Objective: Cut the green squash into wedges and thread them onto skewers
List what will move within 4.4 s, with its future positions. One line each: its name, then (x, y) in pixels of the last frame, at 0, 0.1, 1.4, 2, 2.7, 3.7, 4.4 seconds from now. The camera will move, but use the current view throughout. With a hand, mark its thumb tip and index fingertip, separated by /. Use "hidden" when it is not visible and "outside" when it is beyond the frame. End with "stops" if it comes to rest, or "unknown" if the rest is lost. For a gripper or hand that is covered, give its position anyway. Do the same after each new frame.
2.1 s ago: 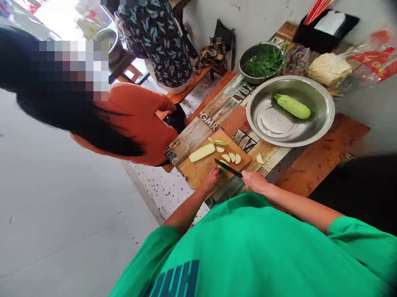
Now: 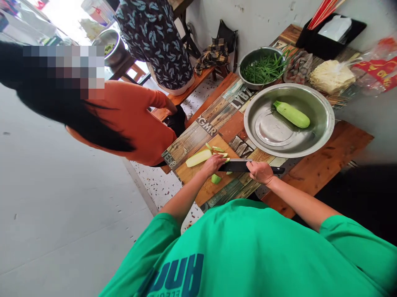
black kitchen knife: (243, 167) (244, 166) (228, 185) stops
left hand: (225, 163)/(227, 160) (224, 161)/(226, 159) (214, 185)/(218, 182) stops
right hand: (251, 172)/(249, 166) (252, 171)/(250, 166) (238, 192)/(238, 192) (238, 191)/(238, 190) (238, 192)/(238, 191) (235, 190)/(238, 189) (234, 193)/(237, 192)

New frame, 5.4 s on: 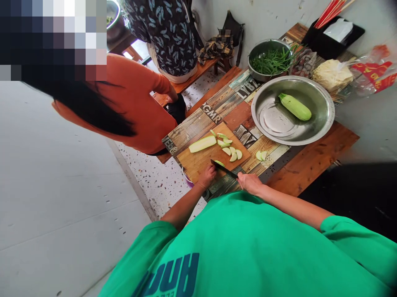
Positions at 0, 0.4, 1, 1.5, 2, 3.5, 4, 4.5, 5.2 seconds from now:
black kitchen knife: (231, 173) (231, 173) (245, 149) (251, 145) (250, 143) (297, 157) (288, 156) (276, 160) (273, 162)
short green squash piece: (214, 167) (214, 168) (216, 155) hidden hidden hidden hidden hidden hidden
left hand: (215, 171)/(216, 173) (217, 170)/(217, 168) (215, 153)/(217, 153) (233, 150)/(236, 146) (225, 137)/(226, 133) (264, 159)/(265, 160) (245, 140)/(247, 138) (235, 159)/(240, 152) (232, 155)/(240, 152)
right hand: (237, 179)/(240, 179) (237, 177)/(240, 177) (252, 152)/(254, 152) (259, 150)/(258, 146) (260, 147)/(259, 144) (307, 163)/(309, 165) (298, 163)/(299, 164) (287, 165)/(288, 167) (286, 168)/(286, 169)

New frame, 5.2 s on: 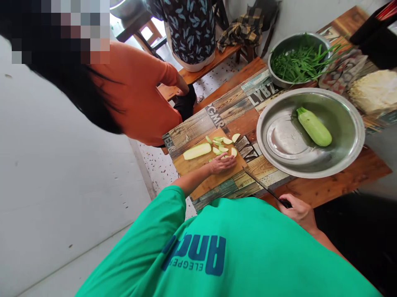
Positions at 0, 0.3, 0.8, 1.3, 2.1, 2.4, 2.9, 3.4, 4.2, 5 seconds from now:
black kitchen knife: (267, 189) (265, 186) (254, 184) (237, 188) (218, 171) (220, 171) (217, 180) (219, 180) stops
long green squash half: (197, 152) (197, 152) (195, 156) (196, 182) (195, 179) (200, 178) (201, 179) (201, 179) (202, 182) (201, 182)
left hand: (227, 167)/(237, 165) (225, 160)/(229, 152) (200, 158)/(196, 145) (202, 172)/(206, 176) (209, 174)/(204, 164) (212, 176)/(209, 168) (208, 178)/(213, 177) stops
right hand: (278, 201)/(279, 201) (277, 198)/(278, 197) (265, 196)/(267, 195) (245, 198)/(249, 198) (224, 179)/(228, 179) (226, 179)/(229, 179) (230, 190)/(229, 189) (230, 189)/(230, 188) (232, 192)/(230, 191) (228, 190)/(231, 190)

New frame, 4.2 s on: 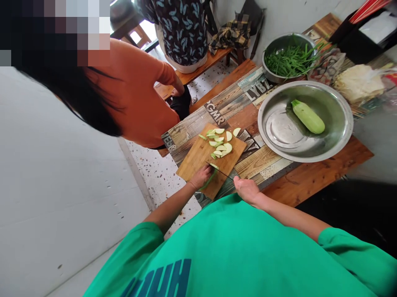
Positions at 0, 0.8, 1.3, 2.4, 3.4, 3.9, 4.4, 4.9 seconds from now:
black kitchen knife: (226, 176) (227, 175) (227, 170) (226, 173) (223, 177) (223, 179) (226, 164) (224, 176)
left hand: (211, 174)/(215, 171) (210, 174)/(214, 171) (210, 175)/(214, 172) (209, 176)/(214, 173) (208, 178)/(212, 175) (208, 178)/(212, 176) (213, 178)/(211, 169) (212, 183)/(215, 178)
right hand: (239, 184)/(237, 183) (235, 183)/(237, 183) (233, 176)/(237, 176) (233, 177)/(237, 176) (230, 183)/(234, 182) (229, 185)/(233, 183) (232, 170)/(236, 168) (232, 182)/(237, 180)

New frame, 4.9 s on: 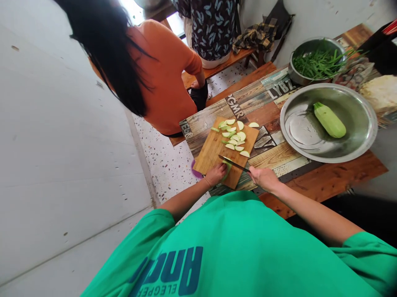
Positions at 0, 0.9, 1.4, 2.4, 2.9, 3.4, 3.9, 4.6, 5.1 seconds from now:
black kitchen knife: (239, 167) (239, 167) (237, 169) (236, 168) (237, 171) (236, 170) (237, 173) (238, 163) (235, 177)
left hand: (225, 173)/(228, 169) (224, 173)/(228, 170) (225, 173)/(228, 170) (224, 175)/(227, 171) (222, 177)/(225, 173) (223, 176)/(226, 172) (222, 178)/(225, 175) stops
right hand: (248, 173)/(252, 173) (248, 171)/(251, 170) (245, 173)/(248, 173) (243, 173)/(247, 172) (245, 176)/(249, 176) (243, 173)/(246, 172) (246, 178)/(249, 178) (246, 170)/(250, 168) (245, 184)/(248, 182)

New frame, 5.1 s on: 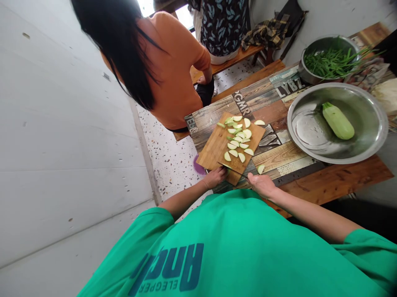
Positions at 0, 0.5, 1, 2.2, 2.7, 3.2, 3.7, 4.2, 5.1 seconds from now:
black kitchen knife: (238, 173) (242, 159) (241, 163) (240, 165) (240, 161) (239, 167) stops
long green squash half: (223, 172) (225, 167) (225, 165) (224, 165) stops
left hand: (224, 177)/(228, 173) (225, 171)/(230, 166) (226, 167)/(230, 164) (226, 168)/(229, 166) (225, 168)/(228, 166) (225, 168)/(228, 166) (224, 170)/(226, 169) stops
right hand: (248, 181)/(251, 180) (249, 165)/(253, 164) (250, 169)/(254, 168) (247, 170)/(251, 170) (248, 166)/(251, 165) (246, 171)/(250, 171) (247, 172)/(251, 173) (245, 170)/(249, 170) (244, 174)/(248, 174)

